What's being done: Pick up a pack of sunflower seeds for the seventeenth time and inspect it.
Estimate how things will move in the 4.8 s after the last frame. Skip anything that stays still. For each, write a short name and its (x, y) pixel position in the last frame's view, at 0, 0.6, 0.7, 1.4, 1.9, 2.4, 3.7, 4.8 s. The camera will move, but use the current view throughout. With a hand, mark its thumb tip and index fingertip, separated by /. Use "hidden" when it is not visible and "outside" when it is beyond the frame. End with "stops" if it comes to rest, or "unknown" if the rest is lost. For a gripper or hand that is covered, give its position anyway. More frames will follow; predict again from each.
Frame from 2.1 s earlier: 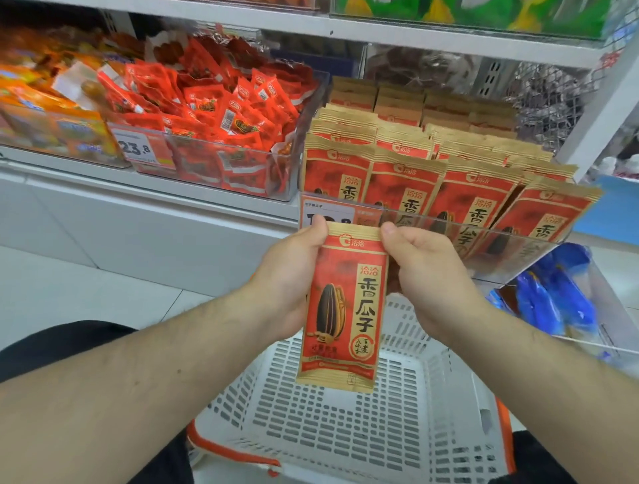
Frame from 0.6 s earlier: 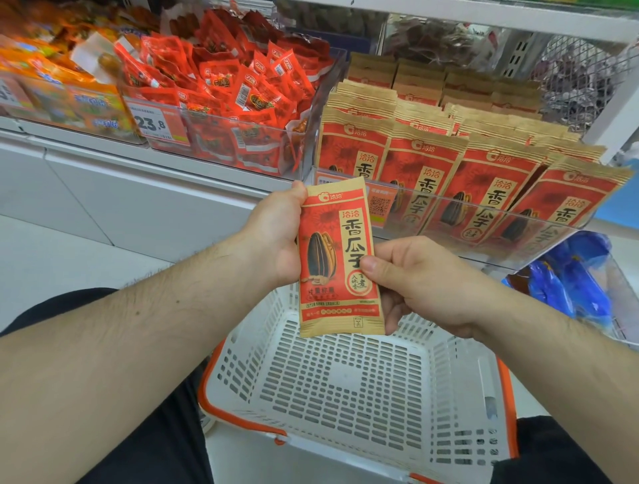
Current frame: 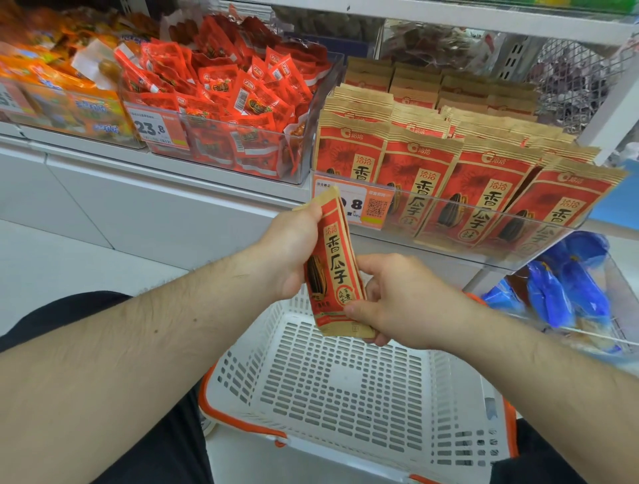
red and tan sunflower seed pack: (334, 265) (348, 290) (350, 291) (342, 282) (334, 260) (326, 257) (353, 258) (341, 256)
left hand: (323, 195)/(343, 219) (373, 198)/(385, 250) (384, 211)/(390, 263) (350, 208)/(359, 237) (324, 191)/(333, 218) (316, 188)/(332, 212) (327, 181)/(364, 203) (304, 193)/(344, 221)
right hand: (345, 305)/(330, 284) (370, 240)/(367, 264) (370, 240)/(365, 265) (354, 253)/(361, 281) (338, 286)/(356, 309) (345, 315)/(344, 313) (380, 207)/(370, 245) (355, 249)/(356, 291)

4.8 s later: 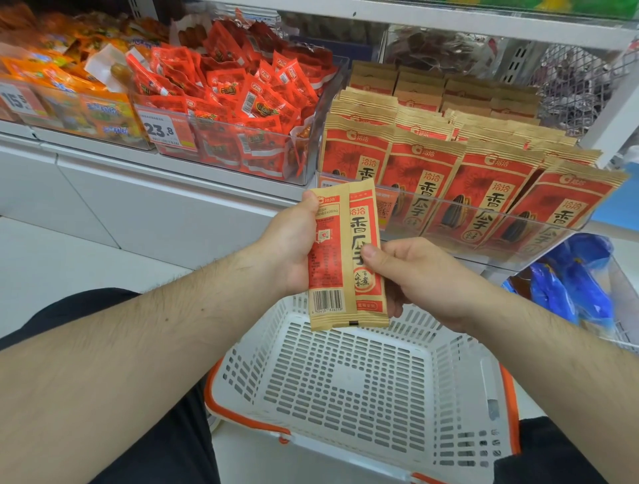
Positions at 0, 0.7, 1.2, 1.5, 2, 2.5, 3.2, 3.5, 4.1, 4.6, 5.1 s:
red and tan sunflower seed pack: (345, 255) (341, 253) (340, 260) (350, 275) (355, 278) (349, 269) (340, 247) (340, 249) (333, 247) (352, 241) (384, 206)
left hand: (310, 194)/(349, 222) (309, 194)/(343, 224) (330, 202)/(360, 223) (357, 192)/(380, 232) (368, 200)/(395, 262) (359, 191)/(381, 245) (330, 175)/(347, 221) (331, 178)/(348, 220) (307, 167)/(365, 196) (316, 167)/(363, 187) (378, 204)/(379, 199)
right hand: (359, 248)/(361, 289) (357, 303)/(341, 276) (335, 297)/(333, 287) (370, 232)/(368, 260) (371, 237)/(372, 263) (358, 252)/(371, 274) (348, 315)/(362, 324) (355, 317)/(360, 324) (338, 268)/(345, 274) (346, 255)/(347, 258) (387, 215)/(384, 209)

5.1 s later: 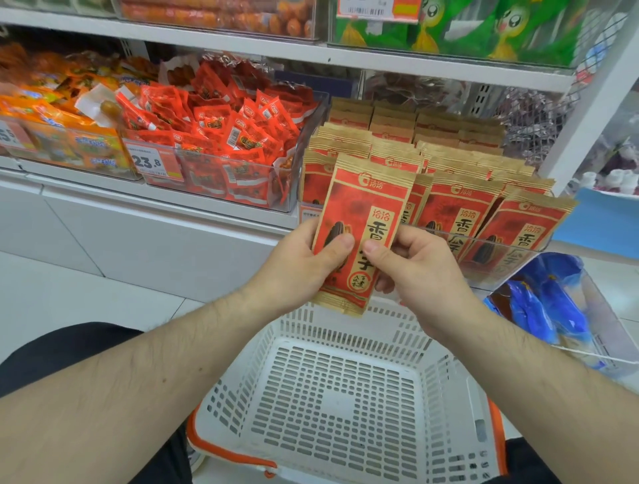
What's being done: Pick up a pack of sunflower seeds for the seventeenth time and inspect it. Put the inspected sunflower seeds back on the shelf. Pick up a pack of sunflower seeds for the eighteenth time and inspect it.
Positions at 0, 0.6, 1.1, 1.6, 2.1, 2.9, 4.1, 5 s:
red and tan sunflower seed pack: (360, 234) (454, 122) (469, 88) (408, 160) (401, 158) hidden hidden (388, 199)
red and tan sunflower seed pack: (414, 203) (414, 203) (414, 203) (414, 203) (414, 203) (414, 203) (413, 167) (345, 298)
left hand: (354, 232)/(355, 226) (343, 136)/(351, 146) (388, 179)/(391, 176) (381, 183)/(385, 180) (380, 184)/(387, 179) (366, 201)/(362, 139) (328, 193)/(310, 135) (320, 228)/(354, 235)
right hand: (363, 242)/(360, 236) (466, 131)/(462, 135) (477, 96)/(474, 98) (419, 136)/(426, 113) (422, 143)/(426, 140) (400, 166)/(395, 159) (451, 101)/(450, 115) (365, 219)/(358, 244)

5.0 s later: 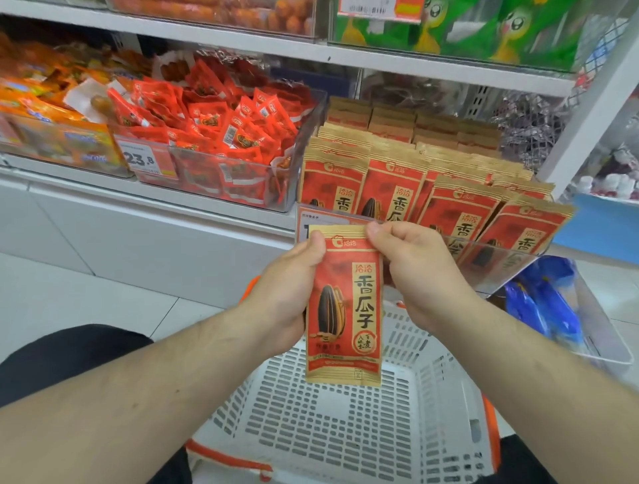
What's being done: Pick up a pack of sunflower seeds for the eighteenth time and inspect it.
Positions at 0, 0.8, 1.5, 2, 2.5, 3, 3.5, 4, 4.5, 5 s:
red and tan sunflower seed pack: (344, 304) (334, 301) (326, 289) (323, 289) (315, 287) (319, 313) (327, 331) (336, 322) (336, 323) (326, 310)
left hand: (319, 232)/(354, 240) (309, 228)/(340, 241) (290, 226)/(326, 248) (285, 229)/(319, 251) (287, 234)/(318, 253) (330, 228)/(350, 266) (356, 248)/(369, 280) (341, 242)/(371, 299) (339, 242)/(375, 294) (323, 232)/(339, 276)
right hand: (365, 223)/(357, 248) (354, 258)/(346, 299) (344, 285)/(341, 334) (342, 311)/(341, 329) (340, 335)/(324, 320) (335, 269)/(338, 302) (345, 267)/(344, 299) (352, 266)/(348, 296) (351, 272)/(340, 301) (340, 281)/(348, 298)

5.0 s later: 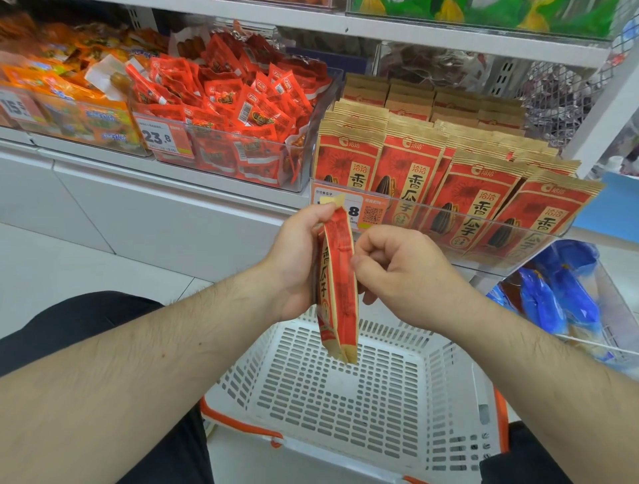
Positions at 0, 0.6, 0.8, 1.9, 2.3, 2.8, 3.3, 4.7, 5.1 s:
red and tan sunflower seed pack: (338, 281) (326, 258) (326, 259) (345, 263) (351, 278) (342, 260) (338, 255) (318, 264) (333, 294)
left hand: (337, 205)/(351, 249) (314, 182)/(334, 224) (313, 183)/(341, 223) (314, 187)/(358, 211) (325, 199)/(367, 222) (300, 189)/(347, 211) (292, 191)/(334, 211) (296, 201)/(326, 225) (337, 215)/(362, 242)
right hand: (352, 254)/(360, 270) (351, 314)/(366, 326) (348, 313)/(349, 328) (350, 243)/(349, 250) (385, 212)/(370, 254) (360, 235)/(356, 280) (356, 248)/(351, 274) (324, 317)/(313, 293) (356, 239)/(355, 269)

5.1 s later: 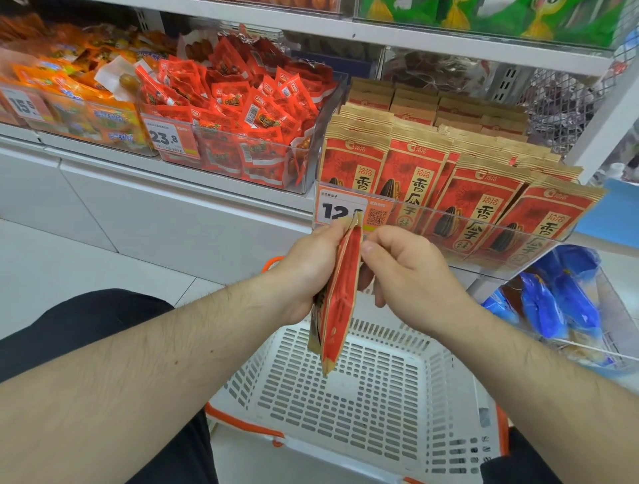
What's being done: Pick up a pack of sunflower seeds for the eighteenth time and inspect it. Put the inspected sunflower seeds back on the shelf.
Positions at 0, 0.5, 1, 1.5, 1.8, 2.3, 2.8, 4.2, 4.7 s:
red and tan sunflower seed pack: (337, 294) (348, 299) (343, 287) (334, 266) (332, 263) (325, 262) (344, 256) (456, 111) (421, 159)
left hand: (342, 217)/(366, 244) (369, 215)/(377, 279) (347, 204)/(385, 257) (326, 185)/(357, 235) (323, 184)/(353, 231) (311, 178)/(356, 214) (311, 179)/(370, 207) (358, 191)/(369, 176) (351, 197)/(361, 180)
right hand: (362, 240)/(361, 270) (366, 243)/(360, 270) (359, 260)/(359, 272) (343, 289)/(360, 307) (342, 320)/(356, 330) (326, 307)/(355, 322) (334, 274)/(342, 264) (472, 96)/(470, 104) (435, 131)/(438, 131)

